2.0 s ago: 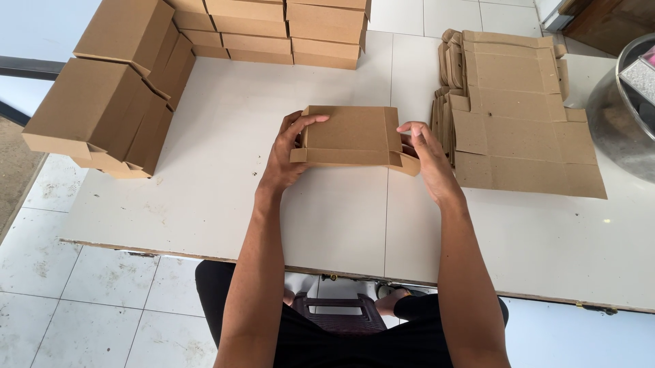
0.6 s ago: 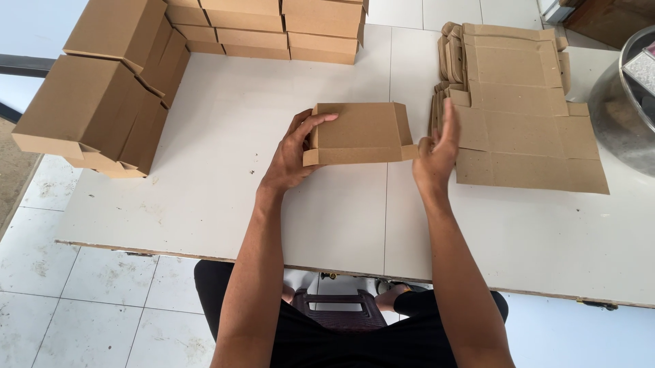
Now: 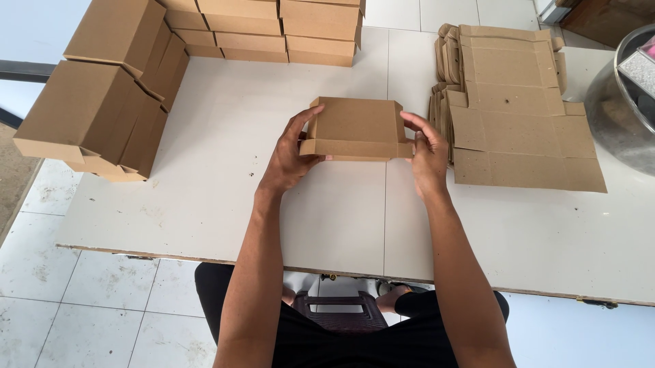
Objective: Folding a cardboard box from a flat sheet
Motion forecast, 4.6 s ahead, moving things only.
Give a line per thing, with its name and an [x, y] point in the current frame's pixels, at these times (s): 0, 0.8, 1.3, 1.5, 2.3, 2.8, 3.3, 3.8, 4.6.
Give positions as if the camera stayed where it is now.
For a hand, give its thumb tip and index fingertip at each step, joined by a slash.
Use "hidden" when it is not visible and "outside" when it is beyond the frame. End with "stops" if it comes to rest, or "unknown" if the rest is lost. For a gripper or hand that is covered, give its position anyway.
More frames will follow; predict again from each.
left hand: [329, 160]/[324, 105] [324, 142]/[319, 104] [312, 132]/[307, 108] [313, 130]/[304, 106] [315, 129]/[295, 118] [315, 121]/[306, 117] [316, 123]/[310, 116] [316, 123]/[293, 107] [362, 171]/[338, 110]
right hand: [420, 133]/[405, 113] [392, 131]/[402, 103] [389, 132]/[394, 108] [391, 131]/[393, 106] [387, 135]/[393, 111] [382, 137]/[391, 114] [378, 138]/[387, 114] [385, 135]/[390, 114] [362, 169]/[373, 118]

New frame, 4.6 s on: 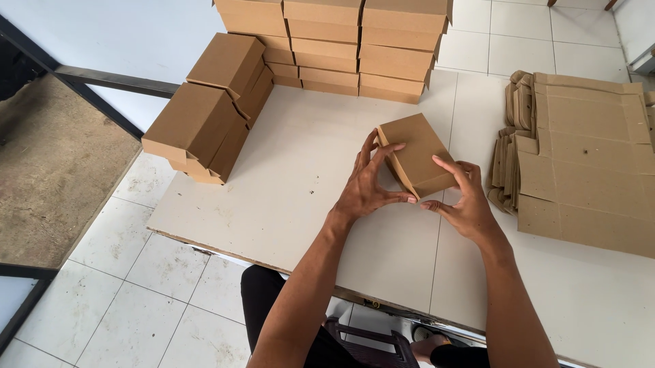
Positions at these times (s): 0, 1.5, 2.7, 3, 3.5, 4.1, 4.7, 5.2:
left hand: [419, 205]/[403, 145] [417, 198]/[405, 141] [395, 155]/[392, 132] [387, 154]/[387, 135] [379, 159]/[375, 140] [384, 177]/[378, 143] [390, 187]/[389, 138] [392, 198]/[395, 156]
right hand: [418, 203]/[435, 156] [422, 196]/[430, 162] [416, 192]/[430, 164] [425, 188]/[438, 159] [435, 192]/[440, 156] [449, 190]/[451, 158] [455, 186]/[456, 157] [460, 178]/[459, 157]

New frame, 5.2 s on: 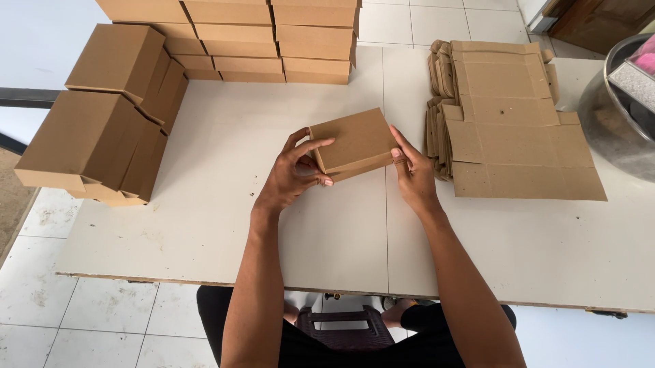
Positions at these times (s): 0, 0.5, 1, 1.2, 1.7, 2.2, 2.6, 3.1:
brown cardboard box: [354, 144] [353, 144] [349, 133] [347, 133] [350, 136] [357, 139] [356, 141] [339, 137]
left hand: [335, 186]/[330, 142] [337, 182]/[333, 139] [310, 155]/[307, 125] [307, 155]/[306, 127] [323, 141]/[312, 118] [338, 168]/[339, 122] [338, 165]/[338, 119] [325, 165]/[311, 118]
right hand: [398, 154]/[394, 133] [398, 148]/[392, 124] [385, 154]/[382, 131] [386, 153]/[381, 132] [389, 153]/[385, 136] [394, 147]/[387, 132] [405, 144]/[393, 125] [410, 144]/[403, 123]

